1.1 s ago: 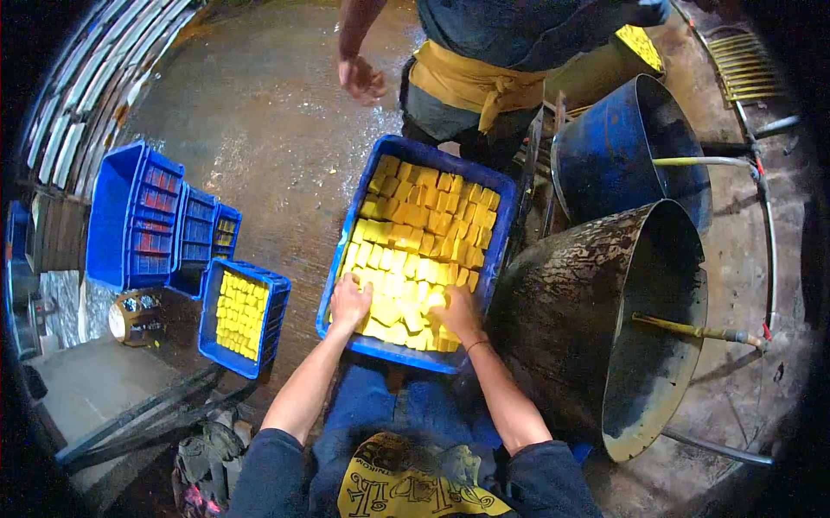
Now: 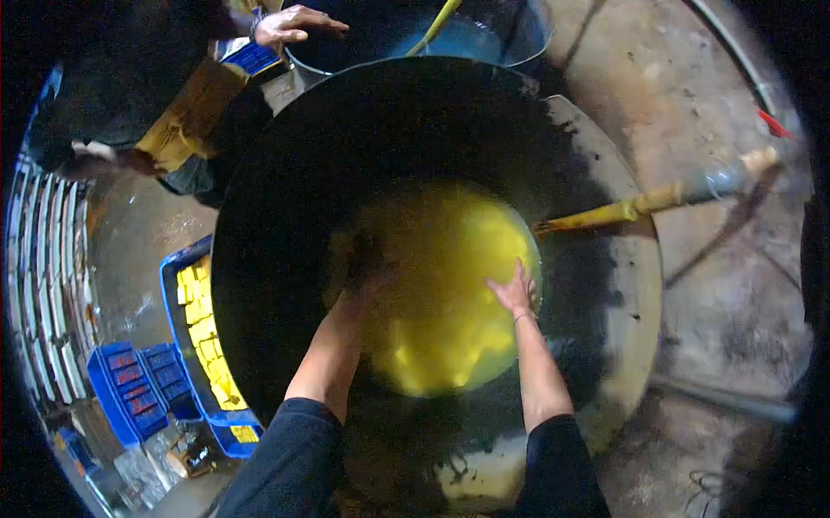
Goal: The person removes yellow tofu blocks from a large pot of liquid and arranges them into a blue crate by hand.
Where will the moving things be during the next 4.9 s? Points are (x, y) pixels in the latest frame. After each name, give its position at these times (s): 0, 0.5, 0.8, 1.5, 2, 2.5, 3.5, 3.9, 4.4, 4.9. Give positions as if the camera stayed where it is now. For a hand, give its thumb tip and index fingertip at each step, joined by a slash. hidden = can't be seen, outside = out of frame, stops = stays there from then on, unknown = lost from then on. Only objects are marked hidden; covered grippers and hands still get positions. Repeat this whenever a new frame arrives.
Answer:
handful of yellow tofu blocks: hidden hidden hidden (385, 325) (397, 298) (143, 316) (211, 364) hidden hidden hidden
handful of yellow tofu blocks: hidden hidden hidden (448, 319) (447, 307) (206, 365) (239, 337) hidden hidden hidden
left hand: (394, 268)/(384, 241) (390, 328)/(386, 317) (381, 318)/(386, 316) (404, 301)/(409, 304) (426, 289)/(422, 291) (148, 341)/(166, 326) (215, 371)/(206, 354) (164, 302)/(148, 273) (388, 315)/(391, 302) (381, 320)/(392, 318)
right hand: (490, 282)/(521, 263) (465, 303)/(473, 286) (457, 303)/(457, 295) (448, 305)/(441, 302) (454, 317)/(448, 293) (219, 396)/(199, 354) (238, 339)/(240, 320) (187, 410)/(176, 371) (429, 317)/(456, 295) (433, 320)/(434, 317)

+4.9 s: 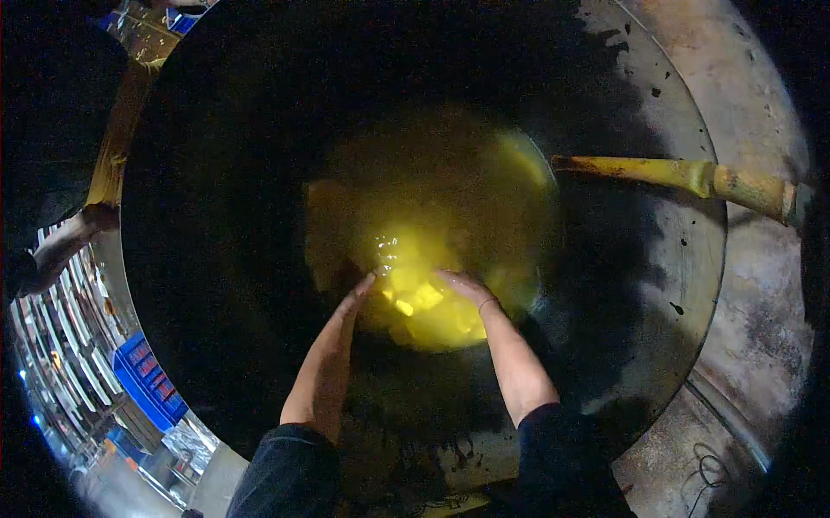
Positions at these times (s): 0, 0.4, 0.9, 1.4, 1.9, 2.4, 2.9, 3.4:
handful of yellow tofu blocks: hidden hidden (382, 284) (375, 271) (407, 306) (408, 283) (113, 399) (237, 361)
handful of yellow tofu blocks: hidden (426, 294) (422, 293) (425, 275) (418, 275) (439, 260) (158, 486) (214, 331)
left hand: (378, 274)/(391, 267) (380, 265)/(393, 268) (395, 268)/(399, 277) (381, 272)/(383, 269) (400, 296)/(414, 284) (405, 285)/(406, 266) (114, 420)/(111, 374) (237, 363)/(236, 344)
right hand: (435, 272)/(438, 264) (429, 270)/(423, 265) (417, 260)/(409, 264) (422, 267)/(411, 260) (415, 288)/(406, 273) (449, 239)/(431, 240) (185, 504)/(160, 446) (210, 335)/(215, 301)

